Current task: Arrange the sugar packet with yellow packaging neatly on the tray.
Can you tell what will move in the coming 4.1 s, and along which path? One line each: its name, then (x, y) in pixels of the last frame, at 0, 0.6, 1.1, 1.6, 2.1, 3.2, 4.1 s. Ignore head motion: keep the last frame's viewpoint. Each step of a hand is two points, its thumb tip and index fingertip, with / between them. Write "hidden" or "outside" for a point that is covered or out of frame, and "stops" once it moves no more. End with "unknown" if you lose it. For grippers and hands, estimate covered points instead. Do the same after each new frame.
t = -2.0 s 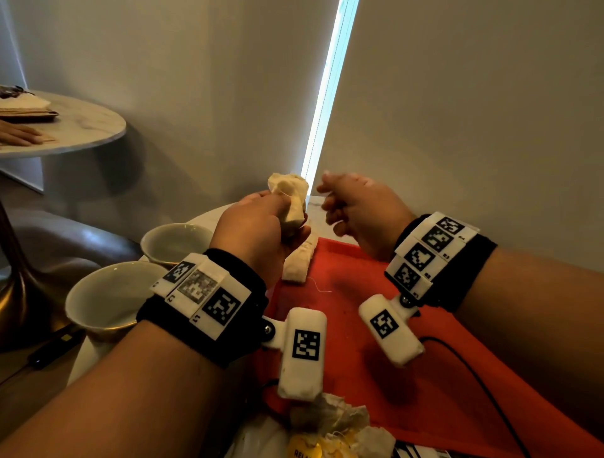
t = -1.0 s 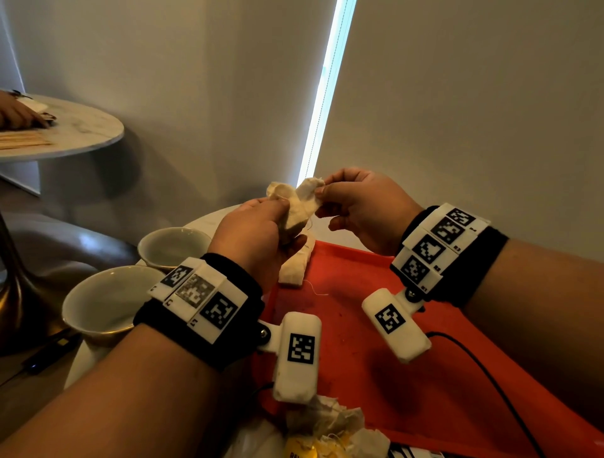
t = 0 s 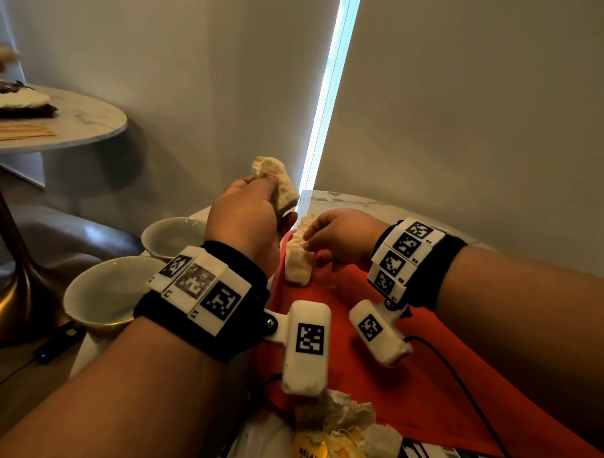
plain white tea bag: (278, 185) (279, 186) (305, 198) (315, 219) (327, 210) (300, 259) (300, 261)
plain white tea bag: hidden hidden hidden hidden (302, 200) (283, 181) (297, 192)
left hand: (273, 176)/(277, 177) (272, 175)/(273, 173) (304, 190)/(308, 189) (316, 195)/(323, 200) (298, 193)/(306, 198) (278, 174)/(275, 179) (289, 185)/(298, 190)
right hand: (306, 248)/(304, 244) (292, 262)/(286, 265) (334, 164)/(332, 178) (322, 196)/(324, 196) (338, 192)/(337, 191) (317, 236)/(312, 237) (319, 237)/(312, 232)

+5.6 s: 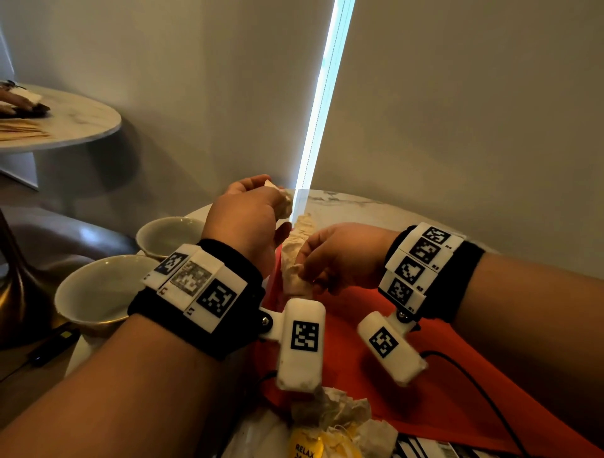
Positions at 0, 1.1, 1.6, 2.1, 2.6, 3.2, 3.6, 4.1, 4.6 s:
plain white tea bag: (281, 199) (283, 196) (300, 199) (306, 209) (312, 228) (289, 274) stops
bunch of yellow-tagged tea bags: (335, 430) (335, 430) (335, 430) (335, 430) (335, 430) (335, 430) (335, 430) (335, 430) (318, 436)
left hand: (278, 198)/(271, 175) (276, 195)/(272, 175) (287, 194)/(283, 180) (299, 192)/(294, 185) (287, 181)/(288, 181) (269, 175)/(278, 176) (266, 176)/(276, 178) (263, 172)/(276, 178) (260, 173)/(275, 179)
right hand: (304, 274)/(299, 271) (288, 259)/(285, 270) (321, 185)/(311, 200) (310, 208)/(308, 202) (317, 218)/(318, 213) (297, 271)/(296, 265) (293, 261)/(287, 266) (325, 272)/(319, 275) outside/(283, 383)

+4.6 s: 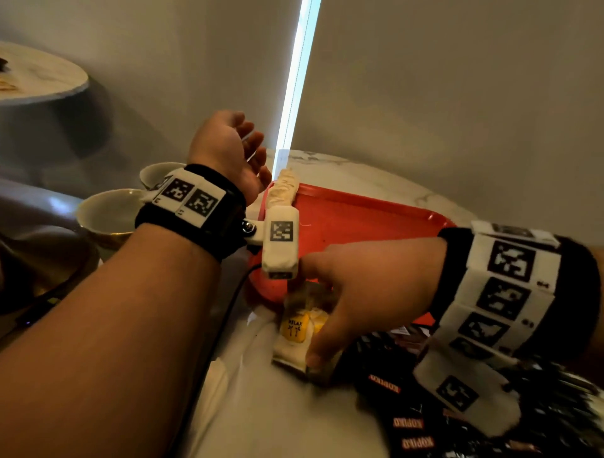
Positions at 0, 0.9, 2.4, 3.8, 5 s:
bunch of yellow-tagged tea bags: (304, 328) (359, 221) (282, 160) (275, 158) (273, 166)
yellow-tagged tea bag: hidden hidden (321, 156) (307, 192) (304, 189)
yellow-tagged tea bag: hidden hidden (295, 146) (283, 145) (306, 157)
left hand: (248, 120)/(261, 125) (272, 118)/(293, 137) (287, 149)/(298, 147) (278, 144)/(287, 144) (285, 154)/(289, 154)
right hand: (302, 358)/(276, 285) (355, 220)/(343, 210) (324, 161)/(332, 154) (316, 185)/(314, 181) (306, 161)/(299, 159)

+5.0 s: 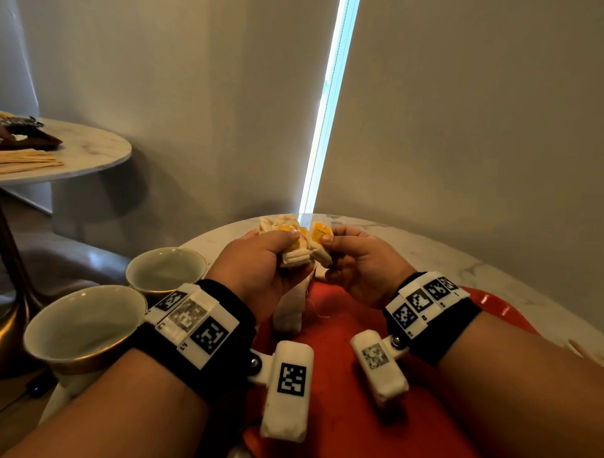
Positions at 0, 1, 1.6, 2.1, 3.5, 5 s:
bunch of yellow-tagged tea bags: (288, 240) (285, 236) (286, 237) (289, 238) (278, 228) (272, 227)
yellow-tagged tea bag: (320, 242) (327, 269) (327, 270) (326, 274) (326, 274) hidden
yellow-tagged tea bag: hidden hidden hidden hidden (303, 229) (324, 275)
left hand: (298, 233)/(303, 232) (293, 227)/(297, 228) (294, 226)/(297, 227) (300, 221)/(304, 225) (290, 218)/(302, 217) (278, 217)/(278, 213)
right hand: (323, 241)/(316, 236) (334, 276)/(338, 267) (336, 274)/(338, 274) (340, 237)/(343, 245) (311, 228)/(308, 213) (326, 267)/(328, 265)

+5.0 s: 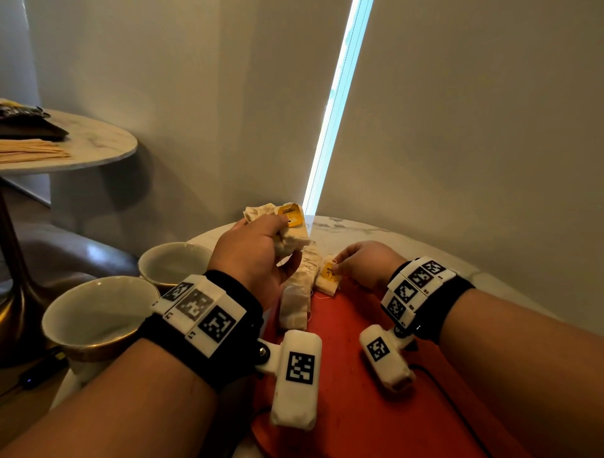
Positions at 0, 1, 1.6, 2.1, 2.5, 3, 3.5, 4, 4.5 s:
yellow-tagged tea bag: (293, 223) (294, 224) (313, 235) (338, 258) (327, 280) stops
yellow-tagged tea bag: hidden hidden hidden (284, 239) (285, 237) (286, 238) (292, 237) (300, 238) (311, 236)
left hand: (288, 217)/(287, 214) (289, 218)/(288, 214) (303, 218)/(306, 219) (282, 229)/(283, 226) (281, 225)/(286, 223) (282, 224)/(285, 222) (290, 223)/(291, 222) (295, 222)/(299, 220) (301, 229)/(311, 228)
right hand: (330, 269)/(332, 267) (338, 270)/(339, 273) (314, 229)/(315, 226) (347, 260)/(344, 249) (341, 285)/(336, 278) (337, 271)/(338, 267) (338, 276)/(336, 267) (323, 220)/(330, 225) (314, 239)/(318, 224)

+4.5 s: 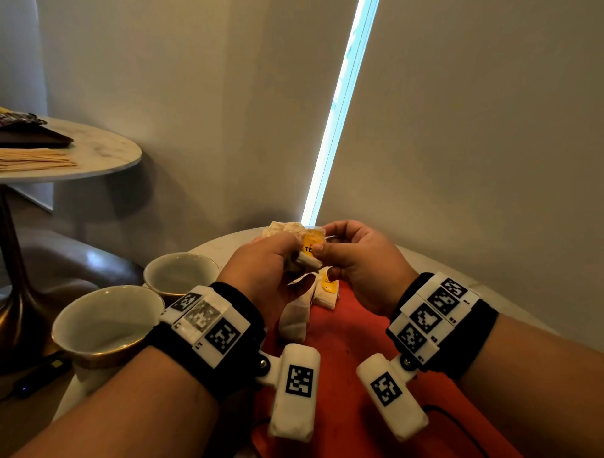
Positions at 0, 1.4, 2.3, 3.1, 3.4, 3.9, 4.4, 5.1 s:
bunch of yellow-tagged tea bags: (288, 238) (282, 244) (276, 239) (276, 239) (277, 240) (280, 241) (282, 236) (282, 252)
yellow-tagged tea bag: (311, 248) (317, 258) (327, 300) (321, 294) (324, 294) (325, 299) stops
yellow-tagged tea bag: hidden (302, 245) (297, 241) (298, 240) (301, 241) (308, 250) (318, 249) (331, 287)
left hand: (302, 242)/(312, 240) (294, 242)/(306, 242) (288, 230)/(288, 227) (285, 231)/(290, 229) (288, 228)/(290, 226) (295, 235)/(297, 231) (309, 242)/(314, 242) (285, 235)/(293, 236)
right hand: (314, 251)/(318, 237) (317, 261)/(321, 243) (335, 298)/(333, 289) (327, 290)/(324, 291) (330, 286)/(327, 287) (312, 240)/(313, 242) (324, 251)/(319, 241) (346, 294)/(346, 283)

